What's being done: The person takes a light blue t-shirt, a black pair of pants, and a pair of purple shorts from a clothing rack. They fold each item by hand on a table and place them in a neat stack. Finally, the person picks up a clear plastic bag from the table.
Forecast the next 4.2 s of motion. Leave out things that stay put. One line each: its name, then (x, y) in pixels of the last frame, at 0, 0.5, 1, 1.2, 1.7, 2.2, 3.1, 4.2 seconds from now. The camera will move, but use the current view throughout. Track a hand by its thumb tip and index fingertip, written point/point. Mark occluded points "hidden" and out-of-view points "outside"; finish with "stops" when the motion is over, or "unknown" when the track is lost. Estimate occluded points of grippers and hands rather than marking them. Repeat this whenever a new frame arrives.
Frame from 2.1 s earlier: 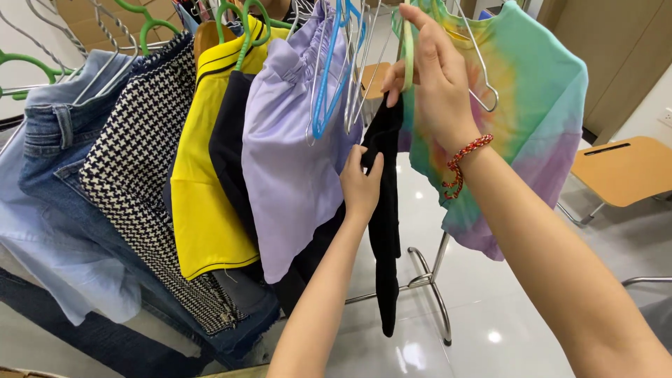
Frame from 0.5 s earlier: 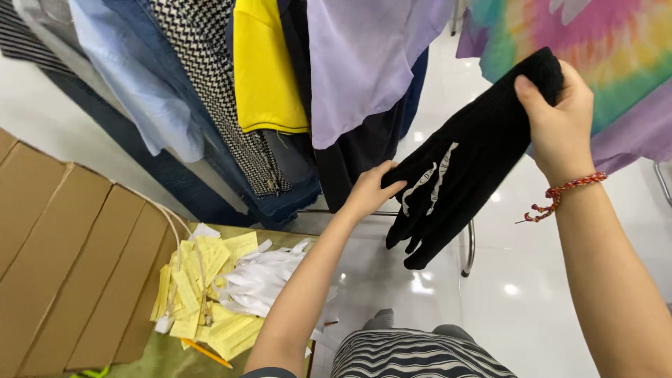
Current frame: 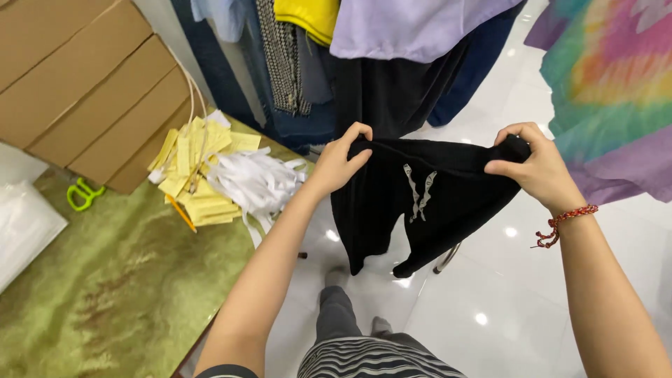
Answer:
black drawstring pants: (425, 191) (370, 262) outside outside outside outside outside outside
left hand: (366, 155)/(368, 140) (310, 240)/(302, 227) outside outside outside outside outside outside
right hand: (486, 166)/(497, 145) (433, 225)/(454, 223) (349, 302)/(364, 301) (297, 317)/(294, 306) outside outside outside outside

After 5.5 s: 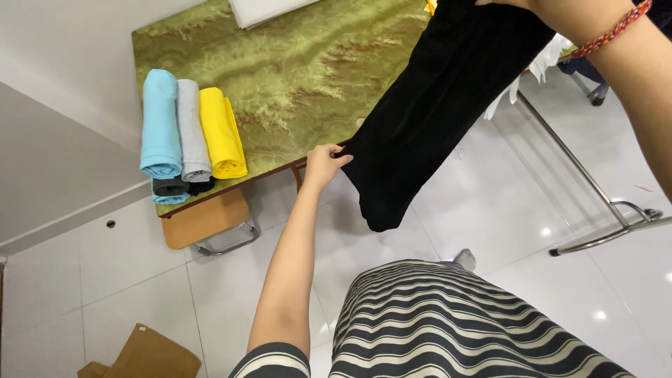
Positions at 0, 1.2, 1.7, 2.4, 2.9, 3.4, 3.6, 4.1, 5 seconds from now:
black drawstring pants: (436, 105) (349, 22) (332, 45) (333, 62) (326, 65) (331, 69) (330, 67) (332, 77) (332, 69)
left hand: (351, 157)/(343, 149) (289, 72)/(293, 84) (281, 79)/(285, 88) (281, 87)/(278, 98) (283, 93)/(281, 99) (286, 95)/(282, 100) (287, 95)/(283, 100) (286, 86)/(283, 100) (285, 94)/(284, 102)

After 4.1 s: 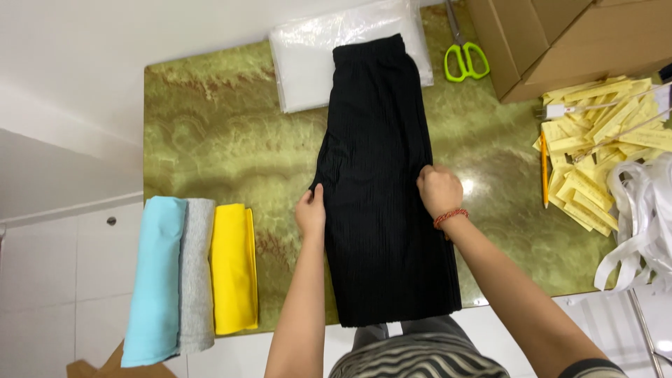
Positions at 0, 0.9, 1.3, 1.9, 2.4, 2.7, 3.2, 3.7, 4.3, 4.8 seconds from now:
black drawstring pants: (378, 184) (380, 174) (378, 176) (377, 177) (377, 177) (375, 169) (385, 171) (383, 157) (384, 167) (386, 183)
left hand: (318, 184)/(311, 189) (316, 185)/(313, 187) (313, 188)/(311, 190) (314, 184)/(309, 186) (317, 194)/(304, 187) (323, 193)/(299, 183) (353, 176)/(342, 182) (348, 185)/(343, 183) (349, 182)/(343, 182) (347, 180)/(343, 177)
right hand: (420, 176)/(425, 176) (430, 177)/(429, 178) (441, 181)/(439, 179) (429, 228)/(441, 226) (436, 216)/(442, 206) (374, 205)/(368, 183) (392, 80)/(387, 75) (361, 68)/(362, 48) (363, 76)/(363, 60) (373, 109)/(369, 92)

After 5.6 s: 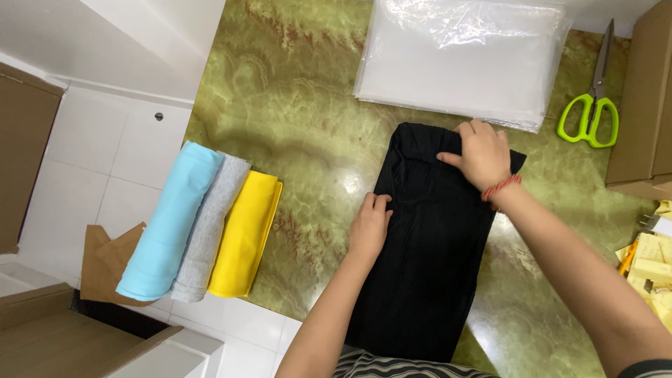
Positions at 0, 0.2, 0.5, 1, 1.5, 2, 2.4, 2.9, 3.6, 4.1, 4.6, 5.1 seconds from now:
black drawstring pants: (428, 231) (429, 239) (425, 245) (418, 248) (406, 279) (406, 277) (403, 277) (395, 306) (404, 269) (402, 297) (401, 300) (410, 254)
left hand: (391, 211)/(388, 201) (396, 208)/(392, 199) (394, 183)/(380, 185) (383, 195)/(375, 188) (360, 201)/(354, 197) (378, 248)/(386, 209) (371, 238)/(383, 218) (360, 285)/(364, 272) (376, 229)/(384, 204) (374, 260)/(381, 244) (371, 289)/(382, 253) (383, 231)/(390, 190)
right hand: (441, 160)/(457, 135) (437, 186)/(440, 168) (434, 222)/(426, 213) (460, 225)/(467, 190) (456, 272)/(445, 249) (445, 274)/(449, 228) (448, 266)/(449, 231) (431, 310)/(433, 287) (435, 248)/(441, 214) (441, 283)/(429, 270) (422, 296)/(439, 252) (436, 235)/(451, 204)

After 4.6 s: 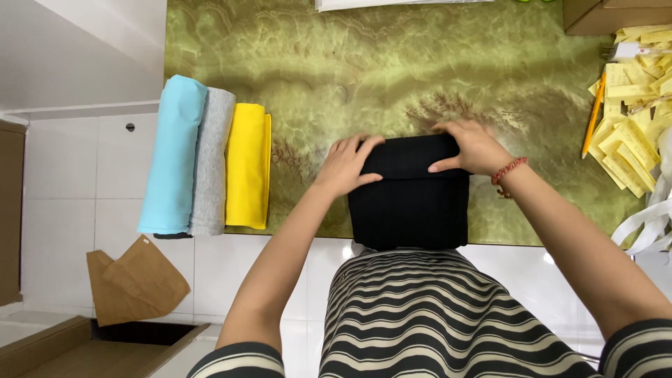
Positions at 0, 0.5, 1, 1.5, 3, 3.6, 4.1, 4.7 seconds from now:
black drawstring pants: (410, 181) (408, 142) (411, 147) (409, 176) (422, 142) (414, 143) (412, 159) (414, 155)
left hand: (380, 178)/(381, 140) (378, 129)/(374, 83) (372, 121)/(376, 105) (374, 171)/(370, 156) (361, 131)/(378, 149) (376, 200)/(361, 206) (376, 188)/(366, 171) (436, 232)/(449, 215)
right hand: (428, 170)/(433, 129) (427, 118)/(433, 82) (430, 127)/(433, 96) (437, 163)/(438, 124) (440, 127)/(435, 90) (430, 134)/(431, 104) (419, 154)/(423, 121) (415, 156)/(431, 115)

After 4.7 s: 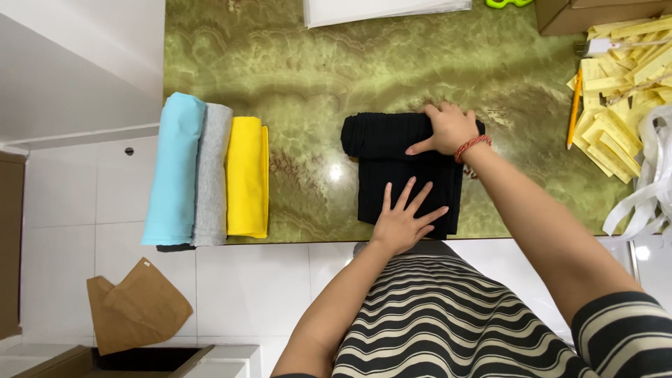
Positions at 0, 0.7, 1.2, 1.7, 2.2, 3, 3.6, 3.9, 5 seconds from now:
black drawstring pants: (410, 152) (409, 195) (403, 210) (401, 211) (465, 175) (557, 113) (583, 92) (589, 91) (594, 108)
left hand: (436, 226)/(448, 209) (404, 229)/(409, 223) (380, 243)/(385, 235) (382, 221)/(392, 181) (438, 183)/(459, 146) (519, 105)/(576, 81) (508, 161)/(509, 131) (489, 176)/(491, 150) (481, 197)/(481, 166)
right hand: (410, 154)/(423, 114) (407, 210)/(410, 188) (396, 226)/(419, 181) (399, 234)/(407, 189) (467, 195)/(482, 156) (547, 143)/(562, 103) (548, 130)/(583, 87) (553, 127)/(581, 92) (509, 226)/(525, 209)

